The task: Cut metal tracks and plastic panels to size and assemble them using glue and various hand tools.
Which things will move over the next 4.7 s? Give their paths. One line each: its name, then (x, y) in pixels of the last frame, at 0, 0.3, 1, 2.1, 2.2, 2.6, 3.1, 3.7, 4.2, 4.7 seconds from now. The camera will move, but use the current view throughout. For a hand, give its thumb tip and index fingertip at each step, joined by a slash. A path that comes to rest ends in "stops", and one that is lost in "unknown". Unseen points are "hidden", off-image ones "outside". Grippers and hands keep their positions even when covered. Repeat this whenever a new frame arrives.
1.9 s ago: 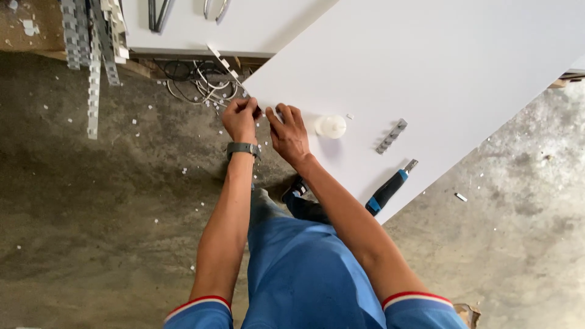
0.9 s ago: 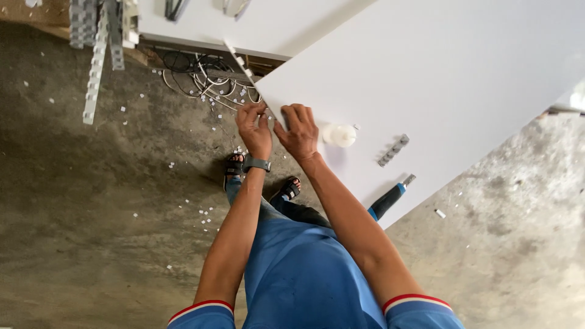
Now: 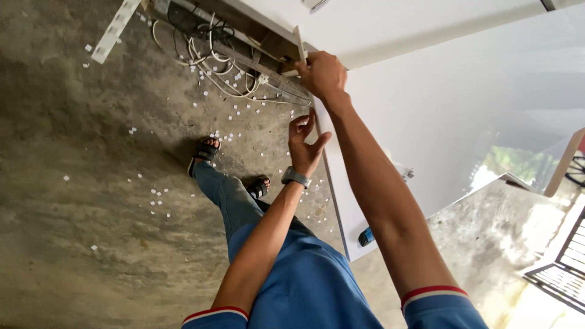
white squeeze glue bottle: (357, 149) (357, 149) (357, 149) (357, 149) (357, 149) (357, 149) (357, 149) (351, 156) (347, 155) (345, 153)
white notched edge strip: (302, 53) (302, 58) (302, 63) (298, 67) (298, 66) (295, 84) (298, 87) stops
left hand: (328, 132)/(310, 114) (327, 131)/(311, 112) (328, 128)/(291, 108) (321, 121)/(320, 124) stops
right hand: (296, 65)/(303, 67) (301, 69)/(304, 74) (300, 77)/(302, 73) (297, 83)/(301, 69) (295, 83)/(303, 66) (332, 164)/(331, 161) (353, 157)/(390, 143) (367, 165)/(359, 148) (362, 149)/(354, 149) (358, 146)/(350, 148)

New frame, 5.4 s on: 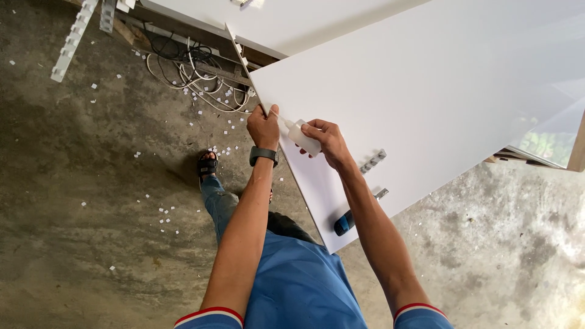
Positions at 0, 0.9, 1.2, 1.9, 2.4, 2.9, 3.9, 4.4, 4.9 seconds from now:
white squeeze glue bottle: (304, 138) (341, 117) stops
white notched edge strip: (248, 72) (244, 69) (245, 68) (245, 75) (244, 76) (242, 65) (239, 53) (239, 54) (242, 62)
left hand: (274, 105)/(274, 109) (272, 105)/(271, 113) (273, 103)/(273, 112) (270, 108)/(272, 111) (267, 108)/(271, 111) (269, 117)/(269, 117) (275, 104)/(238, 95) (277, 102)/(243, 88) (275, 111)/(250, 92)
right hand: (304, 126)/(301, 130) (325, 120)/(350, 111) (322, 143)/(361, 136) (276, 138)/(283, 110) (273, 130)/(283, 98) (256, 87)/(260, 64) (249, 79)/(264, 78) (248, 86)/(263, 79) (261, 86)/(270, 55)

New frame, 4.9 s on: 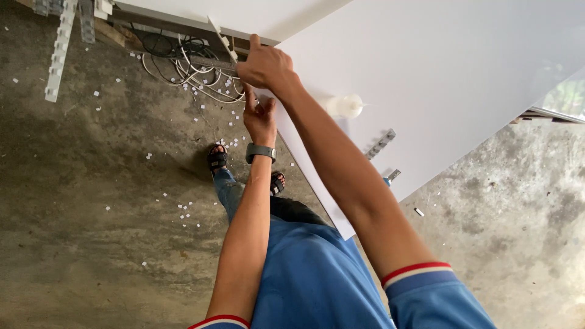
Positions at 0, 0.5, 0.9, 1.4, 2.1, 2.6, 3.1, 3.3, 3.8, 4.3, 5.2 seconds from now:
white squeeze glue bottle: (345, 106) (345, 106) (345, 106) (345, 106) (345, 106) (345, 106) (345, 106) (345, 106) (320, 91) (285, 103) (283, 97)
white notched edge strip: (230, 51) (239, 58) (232, 55) (228, 58) (221, 49) (219, 51) (221, 49) (219, 48) (220, 33) (226, 40) (225, 38)
left hand: (274, 98)/(246, 82) (275, 95)/(242, 69) (268, 92)/(246, 79) (260, 95)/(250, 86) (244, 68)/(245, 79) (241, 70)/(245, 79) (245, 68)/(218, 57) (245, 75)/(221, 57) (232, 39)/(229, 42) (222, 24)/(225, 32) (221, 23)/(222, 33)
right hand: (253, 74)/(259, 39) (322, 194)/(319, 174) (339, 194)/(335, 176) (346, 190)/(343, 174) (338, 180)/(337, 168) (333, 179)/(336, 169) (332, 145)/(353, 126) (322, 118)/(360, 95) (313, 97)/(329, 82) (284, 106)/(285, 96) (284, 87)/(280, 91)

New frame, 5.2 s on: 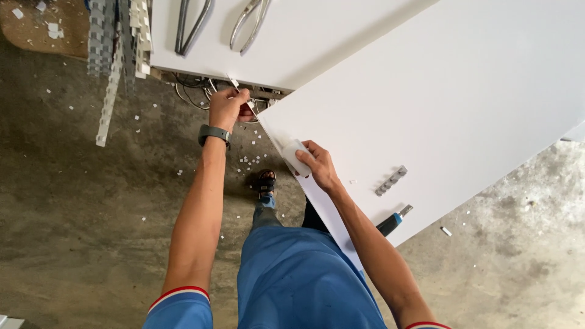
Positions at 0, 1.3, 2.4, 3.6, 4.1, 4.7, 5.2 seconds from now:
white squeeze glue bottle: (297, 157) (297, 163) (316, 165) (314, 167) (313, 171) (305, 154) (309, 141)
white notched edge strip: (249, 103) (246, 108) (247, 110) (247, 109) (248, 110) (250, 111) (246, 117)
left hand: (246, 90)/(247, 99) (252, 116)/(252, 118) (260, 130)/(255, 129) (266, 139)/(255, 126) (265, 140)/(255, 127) (258, 131)/(251, 123) (257, 135)/(248, 124)
right hand: (298, 152)/(295, 151) (298, 157)/(293, 157) (309, 177)/(314, 152) (306, 178)/(315, 151) (305, 181)/(315, 155) (296, 161)/(301, 142) (303, 144)/(302, 131)

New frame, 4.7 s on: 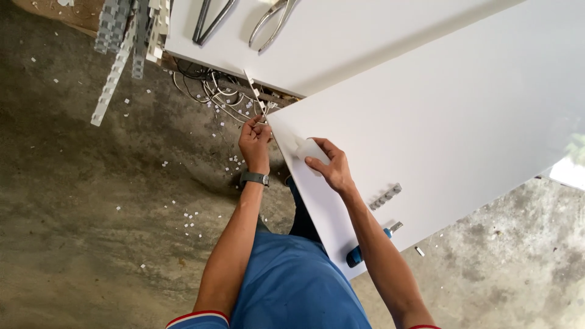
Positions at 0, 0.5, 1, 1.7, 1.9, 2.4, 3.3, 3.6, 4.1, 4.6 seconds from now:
white squeeze glue bottle: (314, 154) (320, 139) (321, 131) (319, 132) (319, 133) (320, 133) (320, 134) (319, 135) (320, 137) (331, 144)
left hand: (268, 126)/(261, 117) (266, 130)/(258, 117) (265, 126)/(240, 88) (265, 125)/(249, 106) (267, 125)/(253, 112) (271, 130)/(256, 116) (271, 129)/(258, 116) (271, 130)/(259, 117) (273, 131)/(261, 118) (269, 122)/(266, 115)
right hand: (306, 161)/(311, 141) (314, 144)/(313, 130) (314, 140)/(314, 127) (312, 142)/(314, 126) (312, 142)/(314, 126) (312, 143)/(315, 127) (312, 143)/(316, 129) (312, 144)/(316, 129) (313, 146)/(318, 130) (324, 157)/(333, 132)

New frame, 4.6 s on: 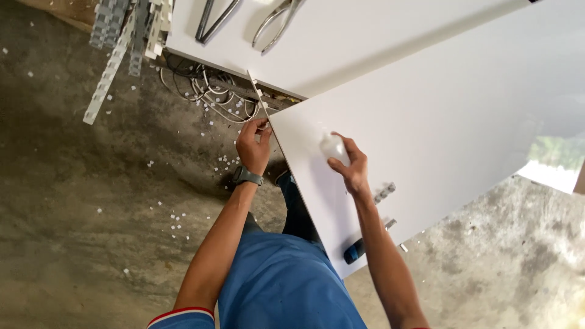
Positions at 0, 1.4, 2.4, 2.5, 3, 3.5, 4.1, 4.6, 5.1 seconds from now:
white squeeze glue bottle: (335, 149) (374, 79) stops
white notched edge strip: (264, 105) (253, 75) (264, 58) (263, 55) (264, 53) (264, 45) (262, 34) (263, 32) (267, 53)
left hand: (270, 128)/(266, 120) (260, 57)/(261, 60) (265, 41)/(276, 48) (266, 34)/(278, 46) (267, 39)/(276, 45) (265, 36)/(289, 31) (257, 0)/outside (252, 19)/outside (272, 53)/(288, 43)
right hand: (327, 162)/(333, 137) (256, 87)/(281, 77) (268, 68)/(289, 65) (268, 60)/(291, 63) (265, 51)/(291, 64) (266, 49)/(294, 61) (266, 45)/(295, 58) (269, 43)/(295, 62) (269, 49)/(294, 61)

